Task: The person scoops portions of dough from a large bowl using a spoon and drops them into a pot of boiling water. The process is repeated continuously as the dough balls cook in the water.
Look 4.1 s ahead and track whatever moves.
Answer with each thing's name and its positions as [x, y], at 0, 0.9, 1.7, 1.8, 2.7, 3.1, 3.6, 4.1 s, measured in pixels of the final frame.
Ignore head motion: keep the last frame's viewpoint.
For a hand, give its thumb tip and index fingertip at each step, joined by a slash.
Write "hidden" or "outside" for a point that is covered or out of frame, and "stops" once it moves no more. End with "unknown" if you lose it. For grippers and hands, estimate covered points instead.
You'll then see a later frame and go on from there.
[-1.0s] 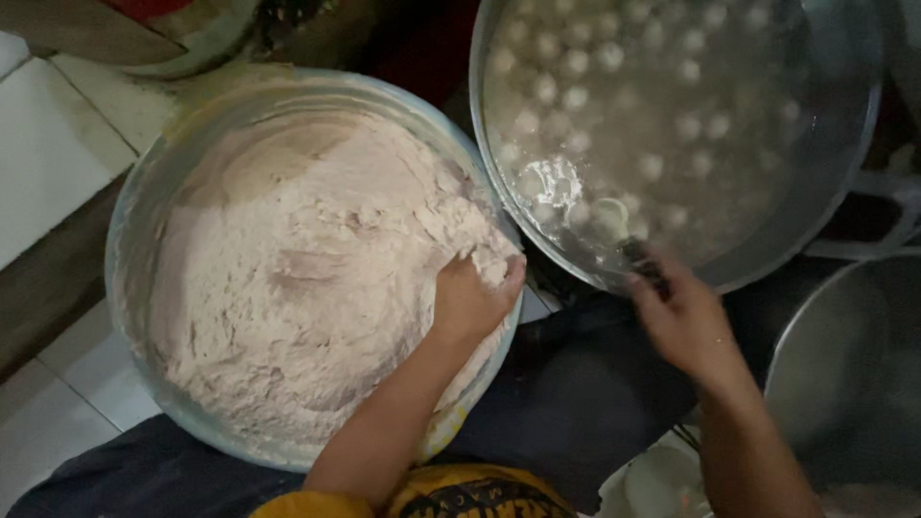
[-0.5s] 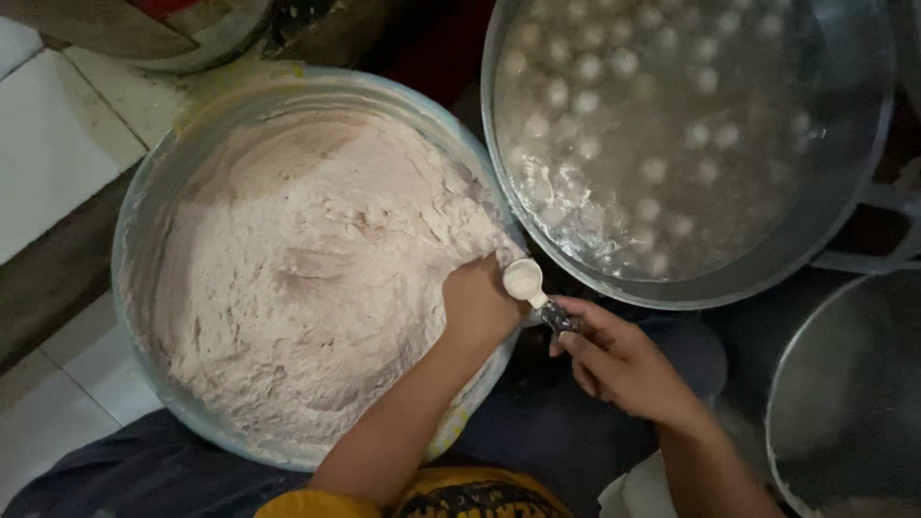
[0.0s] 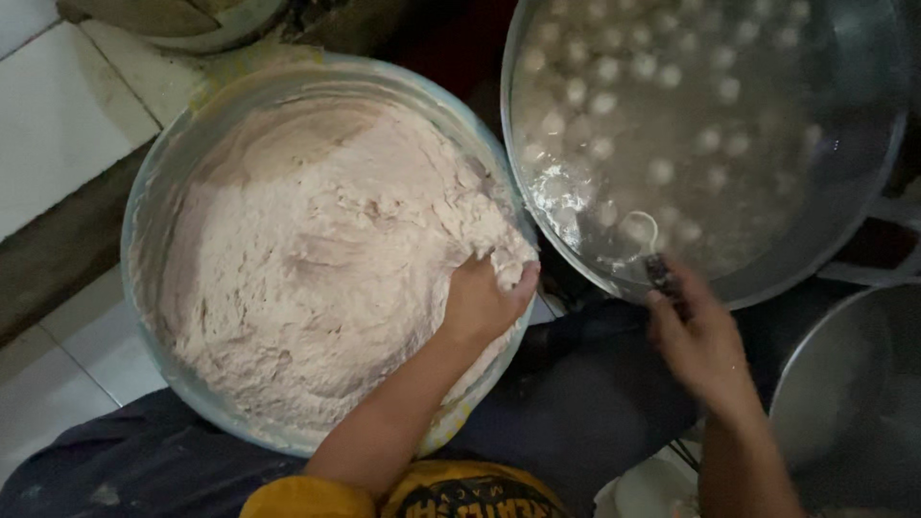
small white spoon with dark handle: [651, 256] [657, 203] [564, 275] [553, 284] [563, 286] [555, 293] [652, 250] [556, 297]
left hand: [534, 267]/[517, 251] [524, 228]/[472, 176] [537, 266]/[523, 248] [532, 267]/[520, 257] [538, 273]/[524, 258] [537, 286]/[510, 263] [536, 265]/[521, 253] [544, 278]/[521, 262]
right hand: [648, 303]/[656, 262] [651, 236]/[658, 195] [579, 319]/[576, 280] [570, 324]/[567, 282] [585, 326]/[583, 284] [581, 331]/[569, 290] [647, 294]/[654, 256] [581, 331]/[566, 294]

